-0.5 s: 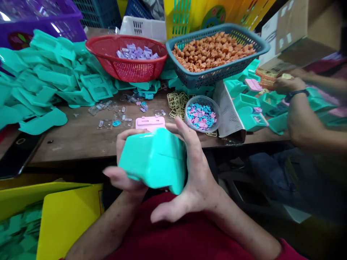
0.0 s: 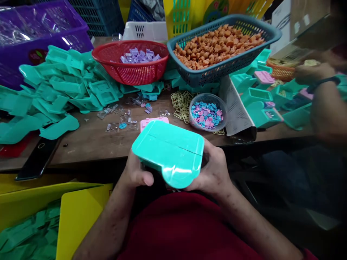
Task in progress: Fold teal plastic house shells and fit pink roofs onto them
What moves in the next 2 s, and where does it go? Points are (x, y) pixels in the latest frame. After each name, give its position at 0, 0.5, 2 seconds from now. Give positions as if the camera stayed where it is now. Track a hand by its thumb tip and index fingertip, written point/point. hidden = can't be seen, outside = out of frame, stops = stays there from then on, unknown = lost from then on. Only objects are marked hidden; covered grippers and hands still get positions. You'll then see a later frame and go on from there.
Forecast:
teal plastic house shell: (169, 152) (155, 152) (168, 155)
left hand: (145, 183)/(160, 141) (109, 139)/(143, 135) (126, 136)/(158, 130)
right hand: (170, 180)/(177, 141) (150, 184)/(164, 137) (171, 197)/(183, 130)

